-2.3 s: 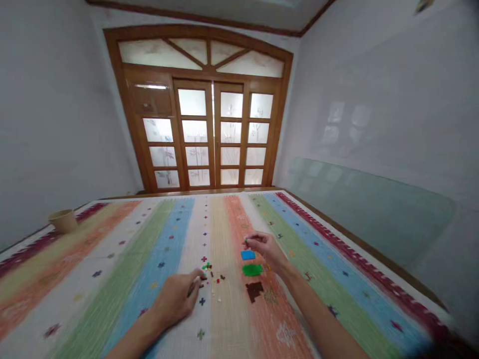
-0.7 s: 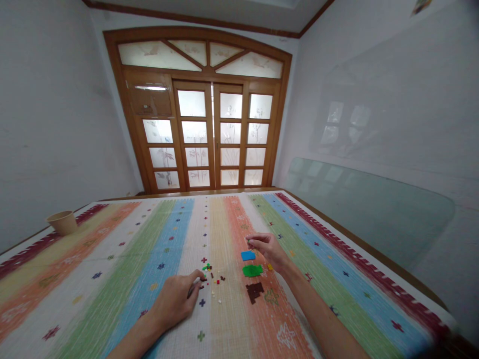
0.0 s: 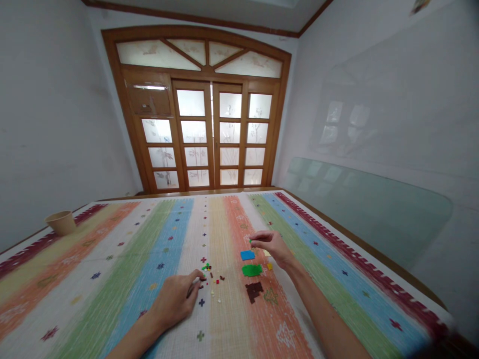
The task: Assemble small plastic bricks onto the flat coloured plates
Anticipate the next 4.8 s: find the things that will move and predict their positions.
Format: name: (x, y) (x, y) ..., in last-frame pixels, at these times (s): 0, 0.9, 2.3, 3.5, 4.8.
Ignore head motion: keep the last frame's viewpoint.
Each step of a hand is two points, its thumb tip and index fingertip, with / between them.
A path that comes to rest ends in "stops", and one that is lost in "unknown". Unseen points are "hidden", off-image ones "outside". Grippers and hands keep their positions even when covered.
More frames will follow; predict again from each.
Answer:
small green brick: (250, 240) (253, 253) (256, 262) stops
right hand: (250, 244)/(249, 240) (261, 259)/(252, 259) (257, 264)/(254, 265) stops

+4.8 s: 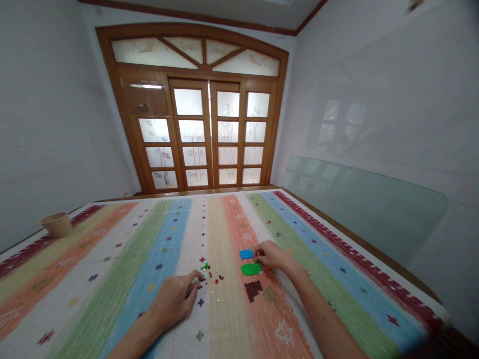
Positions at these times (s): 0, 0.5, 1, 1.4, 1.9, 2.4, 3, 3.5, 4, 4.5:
right hand: (256, 261)/(253, 262) (257, 261)/(252, 262) (257, 261)/(252, 263) (255, 258)/(251, 262) (245, 260)/(241, 261) (229, 273)/(226, 274) (219, 290)/(215, 282) (218, 290)/(216, 285) (218, 288)/(218, 286) (224, 274)/(224, 275)

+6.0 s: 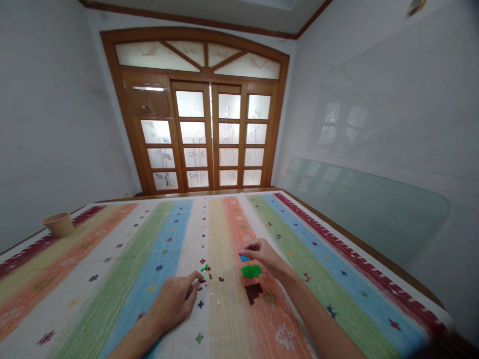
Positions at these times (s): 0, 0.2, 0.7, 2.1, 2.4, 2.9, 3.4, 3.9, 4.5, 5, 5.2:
small red brick: (239, 254) (242, 254) hidden hidden hidden (278, 283) stops
right hand: (238, 254)/(240, 258) (240, 254)/(243, 258) (254, 265)/(257, 267) (279, 285)/(276, 281) (278, 283)/(276, 281) (265, 265)/(264, 267) (247, 259)/(246, 260) (233, 268)/(234, 268) (224, 278)/(227, 278) stops

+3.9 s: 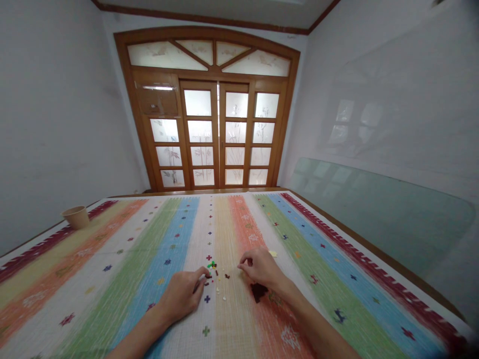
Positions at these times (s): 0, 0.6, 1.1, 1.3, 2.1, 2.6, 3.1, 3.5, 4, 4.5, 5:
small brown brick: (228, 277) (228, 277) (229, 277) (228, 276) (229, 274) (235, 271) (243, 272) (252, 283) (256, 294) (261, 305) (261, 305)
right hand: (238, 266)/(239, 266) (229, 275)/(232, 275) (231, 276)/(231, 277) (231, 277)/(231, 276) (234, 274)/(229, 274) (238, 273)/(235, 272) (249, 274)/(243, 274) (256, 284)/(254, 281) (267, 301)/(261, 299) (268, 298)/(261, 299) (265, 288)/(261, 286)

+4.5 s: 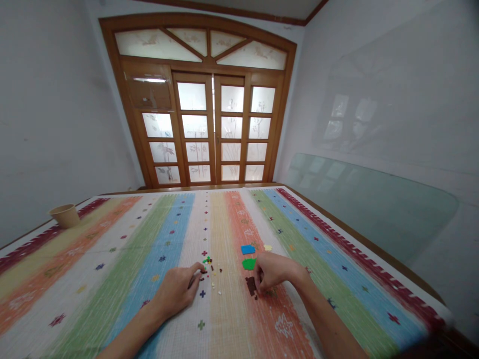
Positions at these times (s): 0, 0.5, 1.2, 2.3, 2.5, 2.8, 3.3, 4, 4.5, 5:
small brown brick: (221, 270) (221, 270) (221, 270) (220, 270) (220, 270) (220, 269) (220, 257) (224, 255) (234, 243) (234, 244)
right hand: (263, 291)/(256, 292) (260, 281)/(256, 280) (236, 267)/(231, 268) (223, 272)/(220, 272) (223, 271)/(220, 273) (225, 269)/(220, 271) (223, 260)/(221, 260) (225, 257)/(222, 258) (237, 243)/(237, 253) (237, 243)/(233, 252)

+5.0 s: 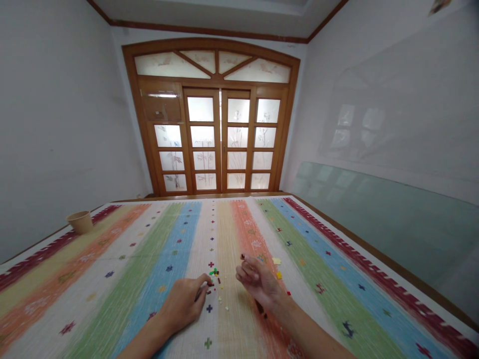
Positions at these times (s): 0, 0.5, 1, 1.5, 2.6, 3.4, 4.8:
small brown brick: (242, 256) (255, 255) (268, 258) (269, 294) (272, 312) (272, 312) hidden
right hand: (246, 255)/(241, 264) (256, 260)/(256, 261) (265, 267)/(263, 268) (270, 300)/(269, 295) (274, 314)/(269, 312) (263, 302)/(260, 301) (229, 295)/(224, 290)

